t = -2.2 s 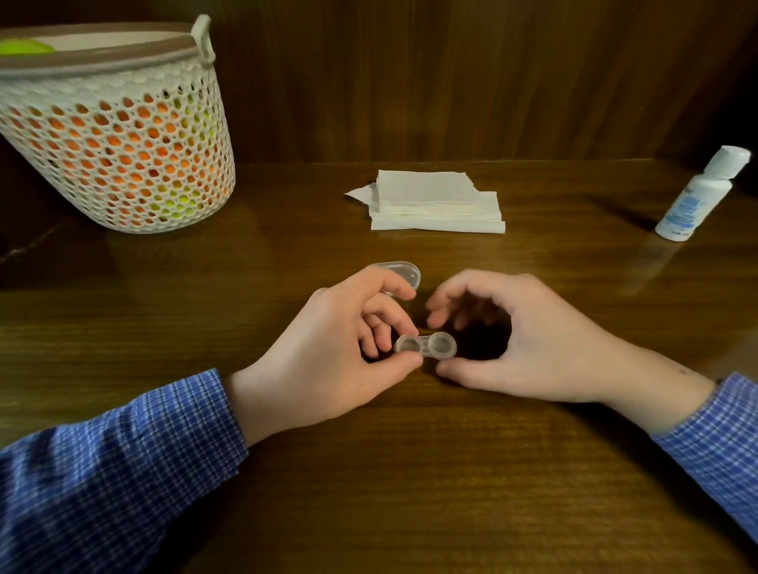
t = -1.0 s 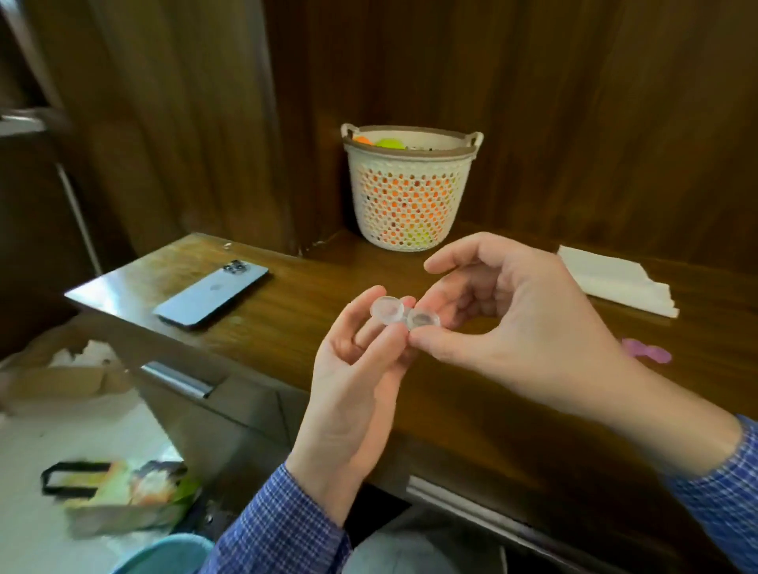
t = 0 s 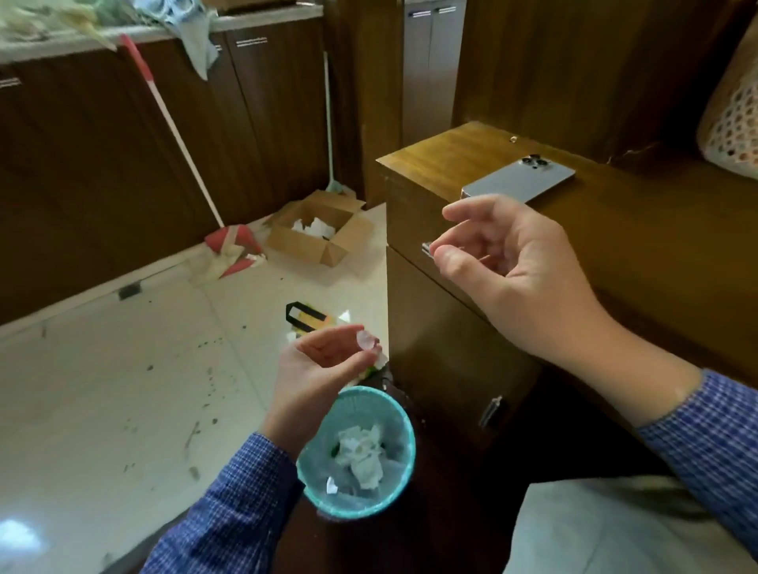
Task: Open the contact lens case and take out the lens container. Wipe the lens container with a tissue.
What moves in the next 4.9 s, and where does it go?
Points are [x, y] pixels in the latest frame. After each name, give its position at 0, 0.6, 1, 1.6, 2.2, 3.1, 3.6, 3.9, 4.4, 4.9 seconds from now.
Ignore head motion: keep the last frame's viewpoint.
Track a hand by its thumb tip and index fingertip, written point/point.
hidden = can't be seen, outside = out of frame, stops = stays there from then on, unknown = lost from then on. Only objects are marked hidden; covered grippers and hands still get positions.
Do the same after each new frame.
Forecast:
clear double-well lens container: [368, 342] [363, 390] [495, 384] outside outside outside stops
left hand: [376, 351]/[366, 329] [355, 395]/[361, 391] [386, 350]/[384, 332] outside outside outside outside outside outside outside
right hand: [435, 244]/[440, 210] [424, 280]/[426, 249] [485, 271]/[483, 237] outside outside outside outside outside outside outside

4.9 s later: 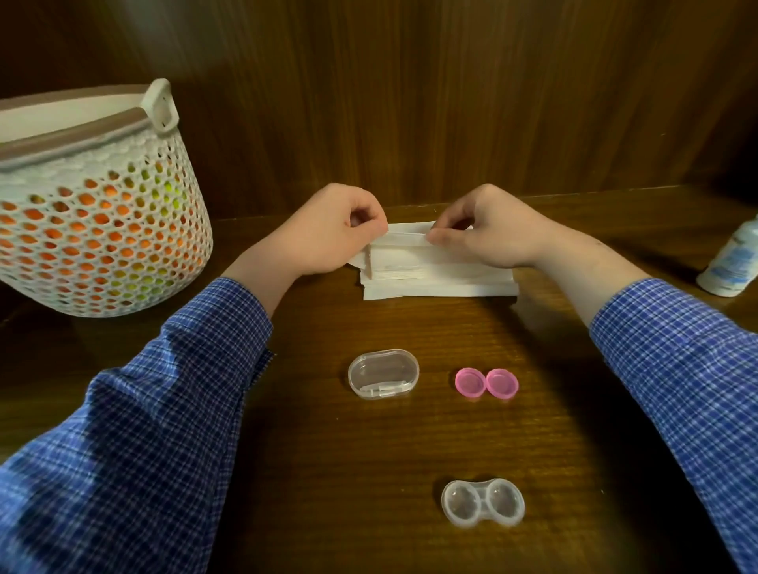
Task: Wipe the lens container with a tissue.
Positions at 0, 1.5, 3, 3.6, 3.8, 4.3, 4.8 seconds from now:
white tissue sheet: [410, 240] [430, 205] [545, 69] [504, 162] [488, 302] hidden [463, 393]
left hand: [384, 222]/[391, 229] [390, 233]/[390, 186] [378, 255]/[400, 202] [437, 211]/[430, 119] [394, 161]/[421, 88] unknown
right hand: [426, 231]/[426, 241] [461, 184]/[442, 188] outside outside/[599, 76] unknown

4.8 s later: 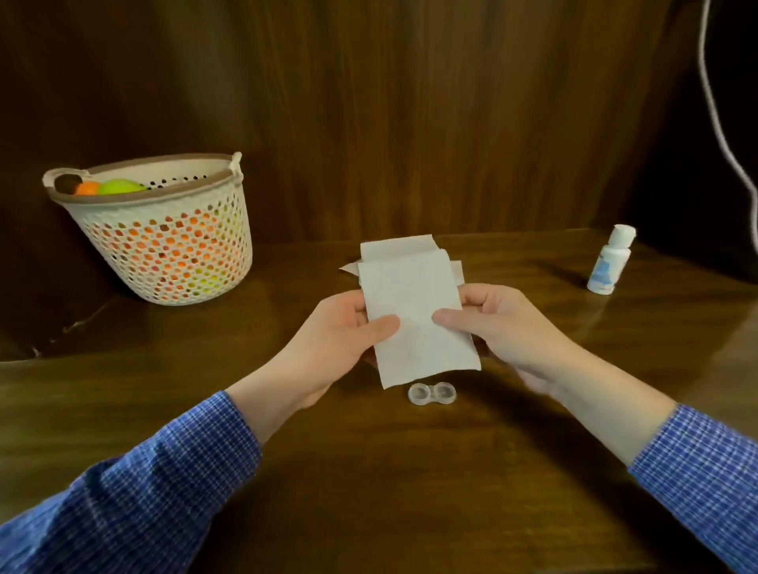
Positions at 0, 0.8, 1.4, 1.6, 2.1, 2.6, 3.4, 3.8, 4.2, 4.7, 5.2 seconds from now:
white tissue sheet: [417, 317] [418, 353] [410, 388] [419, 389] [421, 360] [432, 358] [422, 368] [417, 351] [424, 356] [425, 358] [426, 348]
left hand: [394, 312]/[401, 295] [368, 330]/[383, 337] [392, 346]/[395, 356] [419, 371]/[424, 374] [398, 347]/[410, 342] [392, 349]/[405, 350] [402, 365]/[399, 314] [405, 359]/[412, 342] [402, 355]/[415, 350] [415, 371]/[415, 358] [418, 353]/[418, 343]
right hand: [429, 306]/[424, 302] [445, 325]/[447, 331] [427, 368]/[422, 343] [425, 355]/[412, 312] [420, 335]/[414, 343] [442, 339]/[421, 337] [426, 373]/[414, 338] [419, 356]/[413, 349] [427, 345]/[416, 341] [421, 358]/[415, 348] [429, 345]/[418, 346]

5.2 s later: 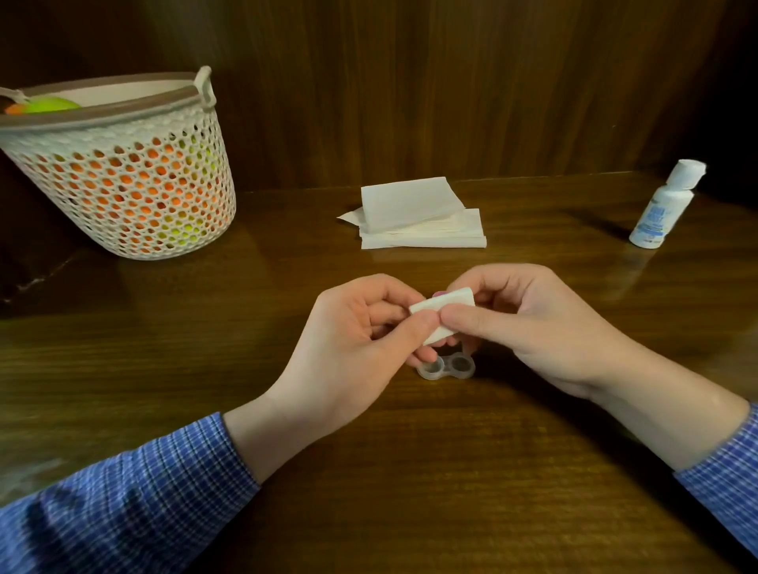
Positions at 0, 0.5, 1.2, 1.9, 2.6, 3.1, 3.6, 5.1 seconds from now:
clear double-well lens container: [447, 366] [448, 367] [446, 367] [436, 314] [437, 330] [433, 349] [431, 335] [448, 330]
white tissue sheet: [442, 314] [491, 346] [482, 368] [487, 316] [467, 345] [466, 368] [467, 350] [480, 314]
left hand: [431, 320]/[431, 307] [444, 375]/[451, 352] [441, 372]/[450, 356] [446, 331]/[458, 321] [439, 327]/[449, 357] [436, 343]/[447, 371] [439, 338]/[449, 356] [428, 319]/[450, 308]
right hand: [446, 310]/[431, 311] [478, 357]/[456, 352] [469, 381]/[447, 384] [460, 333]/[440, 327] [452, 347]/[435, 326] [446, 377]/[424, 369] [440, 358]/[427, 359] [449, 324]/[435, 330]

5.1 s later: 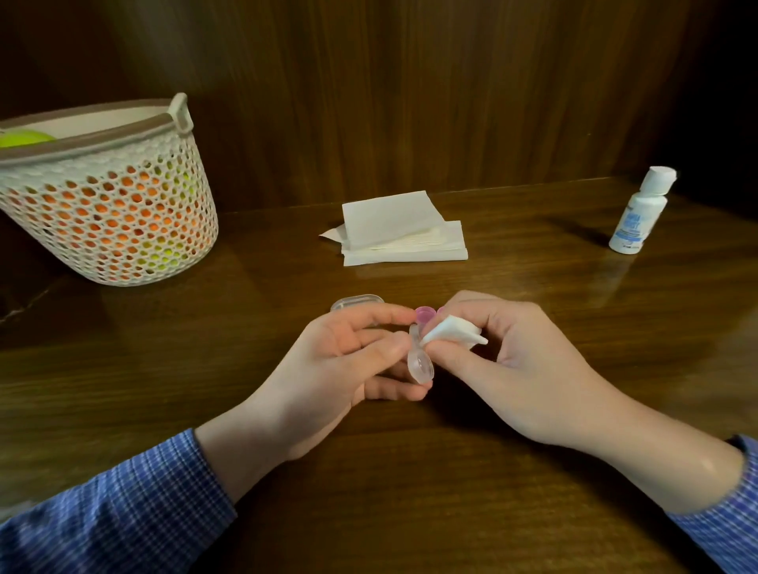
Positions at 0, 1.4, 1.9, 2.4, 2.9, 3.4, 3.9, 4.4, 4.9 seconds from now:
clear double-well lens container: [418, 353] [423, 352] [420, 387] [406, 379] [411, 387] [406, 401] [407, 397] [404, 353] [411, 345]
white tissue sheet: [455, 333] [446, 332] [447, 368] [442, 377] [445, 387] [456, 353] [442, 392] [444, 341] [431, 373]
left hand: [404, 339]/[427, 326] [417, 361]/[424, 307] [414, 372]/[439, 366] [410, 361]/[439, 382] [410, 370]/[439, 396] [417, 384]/[436, 403] [415, 376]/[445, 396] [401, 345]/[429, 344] [406, 347]/[438, 351]
right hand: [424, 344]/[411, 350] [437, 349]/[408, 347] [428, 378]/[409, 386] [427, 381]/[409, 366] [437, 384]/[407, 394] [444, 369]/[434, 384] [428, 394]/[406, 395] [430, 354]/[412, 348] [416, 374]/[394, 365]

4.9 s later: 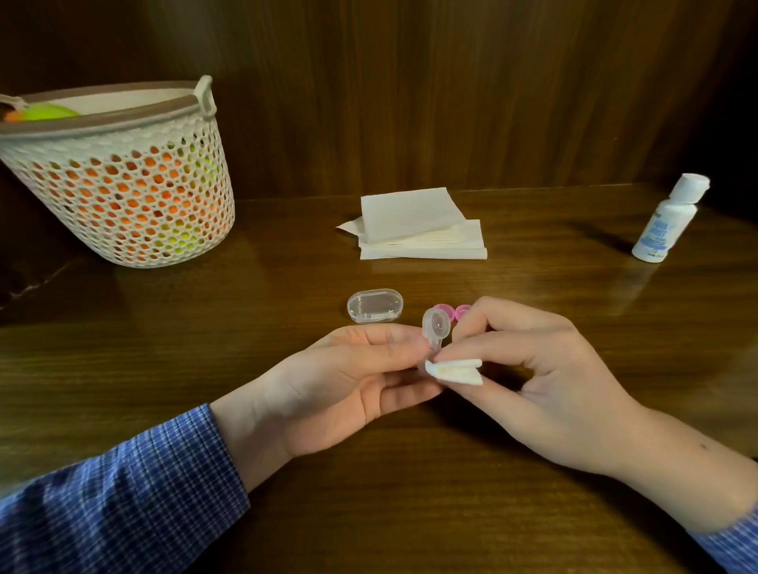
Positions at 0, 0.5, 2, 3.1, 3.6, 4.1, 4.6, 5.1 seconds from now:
clear double-well lens container: [435, 342] [434, 353] [442, 330] [432, 369] [442, 347] [444, 340] [432, 355] [433, 371]
white tissue sheet: [456, 372] [457, 388] [467, 335] [463, 358] [469, 342] [473, 330] [468, 346] [463, 365]
left hand: [431, 343]/[461, 350] [432, 352]/[462, 372] [439, 358]/[441, 322] [429, 360]/[453, 350] [435, 357]/[447, 311] [430, 350]/[449, 306] [437, 337]/[462, 357] [434, 348]/[457, 374]
right hand: [440, 372]/[418, 361] [446, 379]/[425, 364] [447, 347]/[426, 349] [443, 363]/[415, 358] [446, 358]/[424, 354] [460, 336]/[431, 337] [456, 344]/[440, 327] [457, 361]/[423, 363]

